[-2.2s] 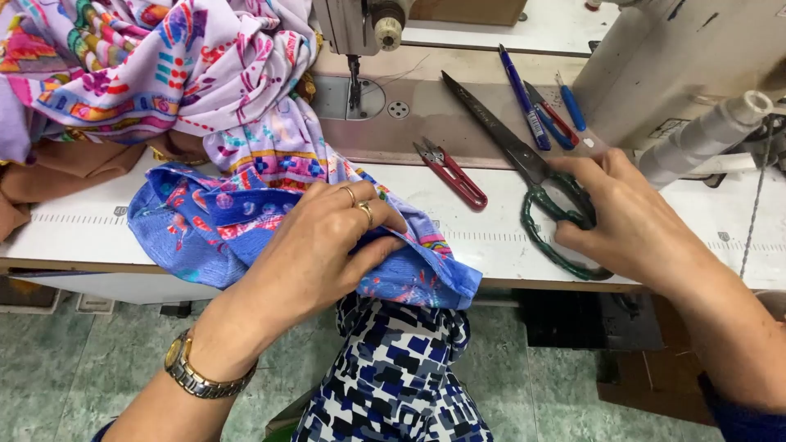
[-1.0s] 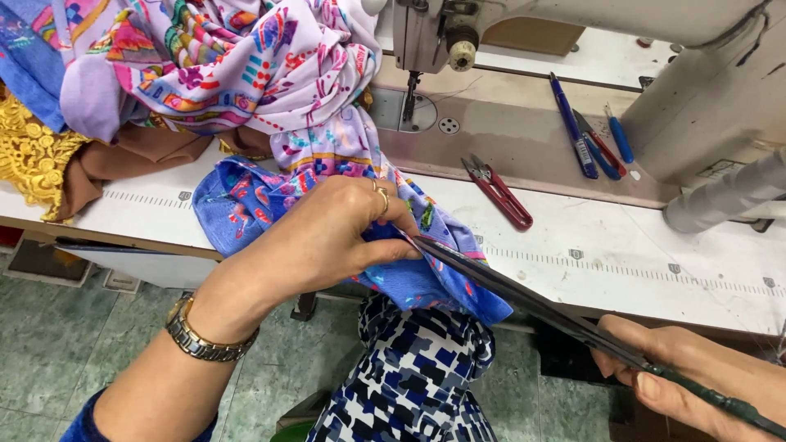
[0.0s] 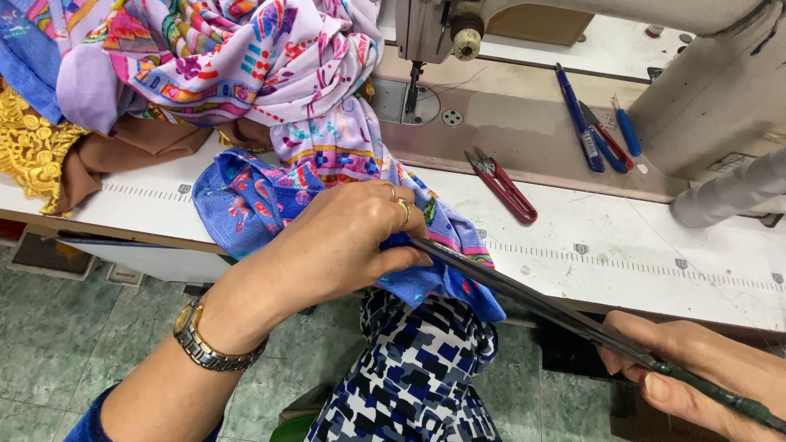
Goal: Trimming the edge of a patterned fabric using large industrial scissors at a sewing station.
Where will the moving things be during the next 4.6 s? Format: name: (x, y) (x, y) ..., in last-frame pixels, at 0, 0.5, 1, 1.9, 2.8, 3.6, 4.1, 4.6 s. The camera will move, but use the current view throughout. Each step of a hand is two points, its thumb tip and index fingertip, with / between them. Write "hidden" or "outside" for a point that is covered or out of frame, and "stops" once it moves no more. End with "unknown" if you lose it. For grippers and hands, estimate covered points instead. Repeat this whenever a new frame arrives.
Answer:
large black scissors with green handles: (602, 336) (599, 335) (594, 336) (578, 341) (577, 342) (575, 348) (562, 340) (561, 337)
left hand: (425, 261)/(415, 245) (422, 271)/(409, 262) (396, 274)/(396, 229) (397, 271)/(402, 257) (399, 267)/(402, 262) (410, 279)/(404, 276) (391, 259)/(395, 239) (393, 266)/(394, 255)
right hand: (628, 372)/(616, 389) (621, 369)/(615, 385) (596, 366)/(604, 383) (594, 361)/(578, 384) (607, 375)/(550, 340) (601, 378)/(544, 348) (570, 359)/(558, 388) (560, 362)/(564, 387)

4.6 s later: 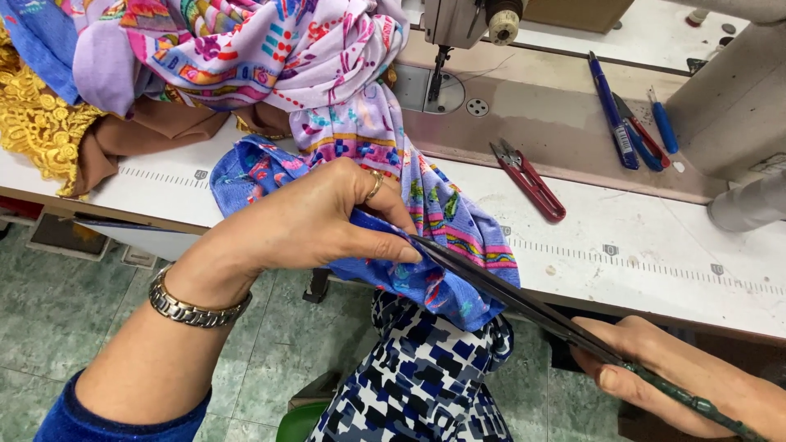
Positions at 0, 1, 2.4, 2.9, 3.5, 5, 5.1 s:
left hand: (414, 261)/(414, 250) (420, 280)/(418, 271) (433, 264)/(425, 258) (424, 261)/(424, 244) (436, 267)/(426, 255) (420, 257)/(423, 245) (420, 256)/(419, 245)
right hand: (584, 367)/(586, 391) (617, 377)/(565, 330) (595, 368)/(574, 385) (594, 369)/(595, 392) (601, 369)/(579, 387) (603, 371)/(605, 396) (607, 371)/(599, 401)

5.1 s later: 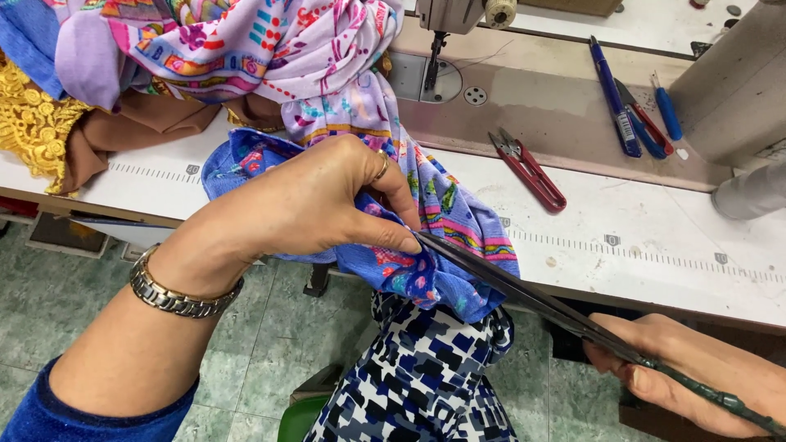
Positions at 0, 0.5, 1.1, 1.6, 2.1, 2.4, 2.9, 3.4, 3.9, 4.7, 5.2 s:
large black scissors with green handles: (597, 335) (595, 335) (590, 335) (593, 336) (595, 331) (596, 332) (597, 335) (590, 333) (586, 328) (610, 336) (617, 338)
left hand: (416, 250)/(415, 238) (432, 256)/(430, 240) (425, 249)/(421, 237) (425, 251)/(422, 239) (431, 252)/(432, 229) (434, 247)/(426, 241) (437, 251)/(429, 249) (446, 255)/(436, 251) (454, 273)/(439, 268) (432, 263)/(422, 239) (432, 267)/(420, 248)
right hand: (609, 364)/(600, 394) (598, 364)/(594, 380) (600, 362)/(574, 377) (602, 363)/(590, 389) (618, 359)/(601, 375) (617, 363)/(588, 378) (622, 367)/(559, 319) (603, 360)/(608, 382) (595, 350)/(588, 371) (623, 371)/(622, 382) (631, 369)/(634, 381)

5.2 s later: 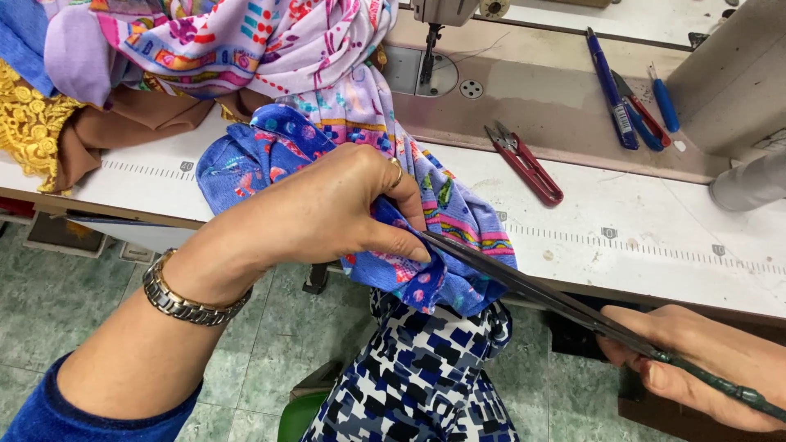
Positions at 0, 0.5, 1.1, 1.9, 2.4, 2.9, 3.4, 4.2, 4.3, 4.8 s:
large black scissors with green handles: (614, 331) (616, 333) (598, 331) (591, 330) (593, 334) (590, 330) (587, 327) stops
left hand: (427, 263)/(415, 244) (427, 262)/(417, 245) (417, 247)/(415, 212) (424, 236)/(426, 220) (426, 242)/(423, 229) (433, 252)/(426, 243) (436, 255)/(425, 244) (434, 239)/(426, 229) (434, 238)/(428, 226) (437, 250)/(420, 240)
right hand: (627, 362)/(630, 374) (633, 369)/(628, 377) (591, 335)/(584, 363) (617, 352)/(586, 375) (607, 359)/(574, 381) (596, 354)/(594, 373) (603, 358)/(558, 362) (601, 353)/(602, 380) (598, 347)/(597, 376) (596, 344)/(592, 373)

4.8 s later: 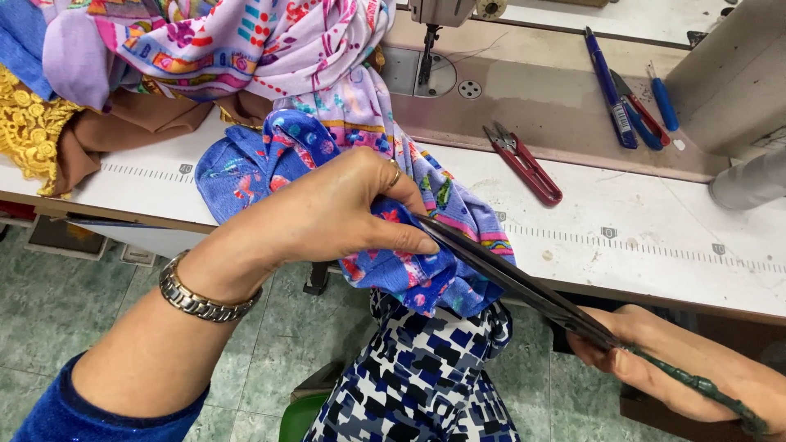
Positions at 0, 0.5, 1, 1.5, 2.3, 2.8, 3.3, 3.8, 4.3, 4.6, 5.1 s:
left hand: (434, 250)/(417, 241) (428, 240)/(414, 239) (427, 247)/(420, 244) (432, 251)/(418, 246) (418, 236)/(416, 227) (422, 240)/(421, 235) (431, 250)/(420, 247) (425, 240)/(419, 224) (434, 246)/(427, 230) (434, 255)/(428, 242) (417, 241)/(411, 223)
right hand: (594, 344)/(591, 373) (610, 352)/(568, 371) (610, 350)/(588, 381) (583, 348)/(581, 372) (596, 348)/(590, 373) (595, 346)/(592, 375) (602, 353)/(538, 347) (608, 350)/(579, 373) (590, 350)/(589, 375) (597, 355)/(549, 355) (601, 357)/(592, 376)

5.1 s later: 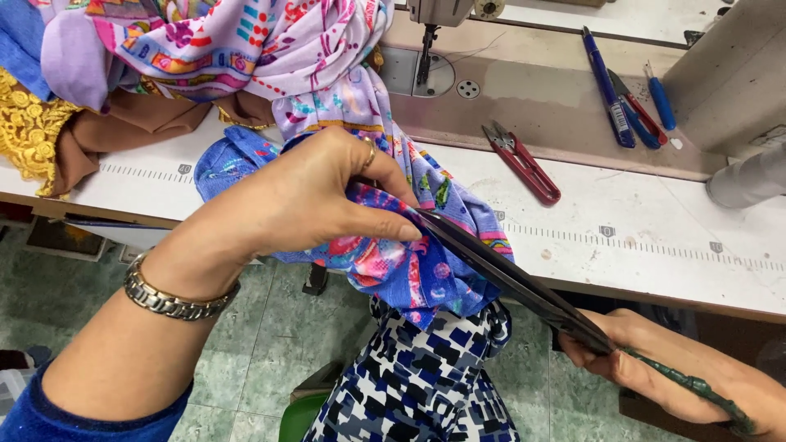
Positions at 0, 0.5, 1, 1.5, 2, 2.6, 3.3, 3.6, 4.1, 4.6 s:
left hand: (416, 240)/(411, 221) (422, 245)/(413, 231) (425, 255)/(421, 249) (423, 266)/(422, 254) (409, 241)/(404, 215) (418, 239)/(409, 235) (424, 257)/(417, 249) (426, 258)/(414, 253) (425, 257)/(414, 224) (415, 234)/(408, 224)
right hand: (600, 355)/(591, 374) (584, 351)/(587, 371) (596, 355)/(577, 372) (590, 365)/(590, 378) (597, 351)/(583, 370) (592, 352)/(588, 369) (592, 357)/(567, 372) (577, 349)/(597, 364) (598, 354)/(585, 370) (592, 353)/(561, 369)

